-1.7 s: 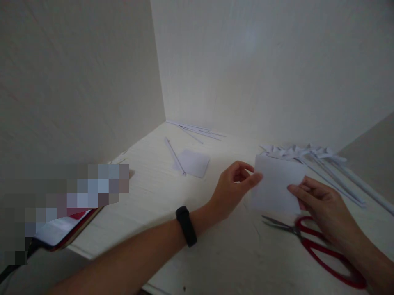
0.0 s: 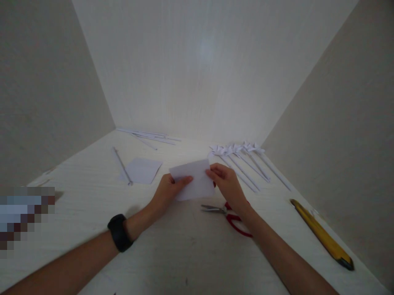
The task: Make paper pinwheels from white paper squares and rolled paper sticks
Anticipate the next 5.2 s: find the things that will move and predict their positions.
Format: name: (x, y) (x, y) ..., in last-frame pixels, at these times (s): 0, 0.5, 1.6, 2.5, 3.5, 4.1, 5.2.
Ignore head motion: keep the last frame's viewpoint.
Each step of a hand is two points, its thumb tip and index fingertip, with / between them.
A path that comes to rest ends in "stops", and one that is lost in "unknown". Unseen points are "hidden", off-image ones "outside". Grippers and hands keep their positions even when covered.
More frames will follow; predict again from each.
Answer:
white paper sheet: (192, 179) (195, 172) (196, 176) (193, 180) (199, 171) (208, 171) (207, 170)
left hand: (193, 177)/(192, 178) (190, 171)/(191, 179) (195, 178)/(197, 179) (191, 183)/(190, 183) (198, 180)/(194, 179) (203, 186)/(200, 182) (201, 184)/(199, 181)
right hand: (206, 171)/(206, 175) (206, 168)/(199, 162) (207, 180)/(194, 170) (212, 184)/(191, 174) (201, 182)/(203, 164) (209, 177)/(210, 178) (207, 178)/(211, 180)

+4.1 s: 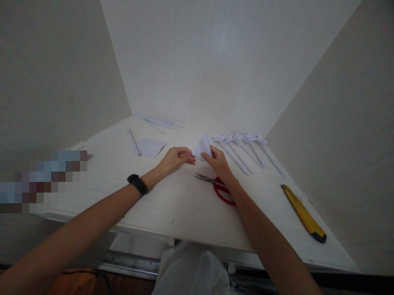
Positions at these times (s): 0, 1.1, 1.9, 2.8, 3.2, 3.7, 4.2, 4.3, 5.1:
white paper sheet: (202, 148) (201, 148) (202, 148) (201, 149) (199, 149) (197, 150) (196, 146) stops
left hand: (196, 160)/(195, 158) (195, 159)/(194, 157) (195, 156)/(194, 156) (195, 157)/(193, 157) (193, 154)/(190, 154) (192, 152)/(188, 153) (190, 150)/(187, 151) stops

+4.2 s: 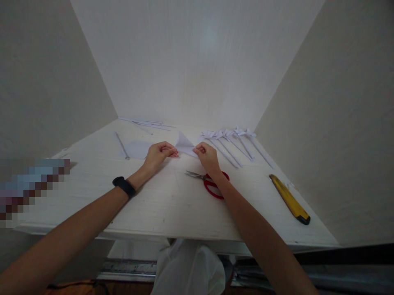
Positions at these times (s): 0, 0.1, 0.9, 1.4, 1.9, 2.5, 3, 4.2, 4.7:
white paper sheet: (184, 144) (184, 144) (183, 143) (183, 142) (184, 144) (186, 148) (188, 151) (191, 153) (188, 148)

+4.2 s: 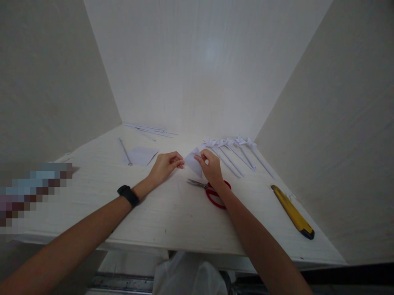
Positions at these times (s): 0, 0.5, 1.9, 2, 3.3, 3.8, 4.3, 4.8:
white paper sheet: (193, 161) (191, 156) (189, 154) (190, 154) (187, 150) (183, 150) (179, 149) (174, 155)
left hand: (185, 161)/(183, 163) (183, 158)/(180, 159) (180, 157)/(180, 153) (181, 159)/(181, 154) (180, 157)/(178, 154) (177, 155)/(174, 151) (185, 161)/(185, 154) (184, 159)/(187, 156)
right hand: (196, 155)/(200, 161) (196, 157)/(193, 157) (199, 156)/(193, 154) (198, 156)/(192, 154) (199, 157)/(198, 159) (198, 157)/(196, 158) (192, 161)/(189, 160) (187, 163)/(186, 162)

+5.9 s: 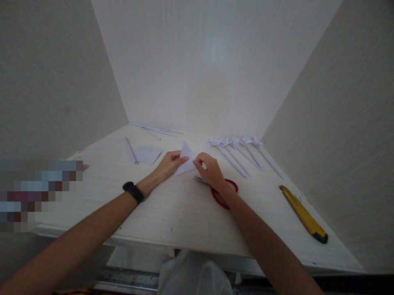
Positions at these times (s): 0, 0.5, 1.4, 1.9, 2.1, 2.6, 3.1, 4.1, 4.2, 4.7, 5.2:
white paper sheet: (186, 159) (183, 165) (189, 161) (195, 155) (197, 153) (201, 151) (195, 152) (193, 131) (181, 143) (179, 160) (175, 162)
left hand: (190, 158)/(190, 160) (187, 156)/(186, 155) (188, 156)/(185, 161) (192, 167)/(186, 170) (192, 165)/(185, 169) (193, 171)/(194, 165) (184, 152)/(183, 152) (183, 146)/(182, 142) (195, 156)/(194, 156) (202, 169)/(193, 181) (195, 175)/(190, 184)
right hand: (195, 160)/(198, 167) (193, 165)/(198, 170) (197, 159)/(201, 167) (206, 153)/(208, 161) (208, 151)/(209, 160) (212, 149)/(212, 159) (199, 159)/(202, 165) (212, 140)/(218, 139) (205, 146)/(212, 143) (199, 167)/(203, 164) (222, 194)/(223, 189)

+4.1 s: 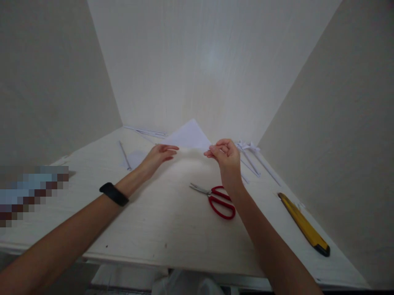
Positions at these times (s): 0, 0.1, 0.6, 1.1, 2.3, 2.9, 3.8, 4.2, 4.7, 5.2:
white paper sheet: (190, 137) (177, 149) (174, 168) (170, 170) (160, 158) (161, 160) (160, 161) (163, 160) stops
red-handled scissors: (214, 198) (214, 198) (214, 198) (216, 199) (213, 193) (210, 192) (210, 191) (209, 191) stops
left hand: (179, 152)/(178, 148) (192, 163)/(190, 164) (199, 177)/(190, 191) (192, 183)/(186, 193) (188, 170)/(189, 178) (190, 173)/(189, 180) stops
right hand: (209, 146)/(216, 146) (202, 153)/(210, 150) (196, 176)/(200, 171) (220, 204)/(221, 198) (209, 191)/(203, 199) (203, 188)/(201, 199) (203, 184)/(204, 198) (201, 186)/(204, 199) (198, 188)/(202, 200) (198, 189)/(202, 201)

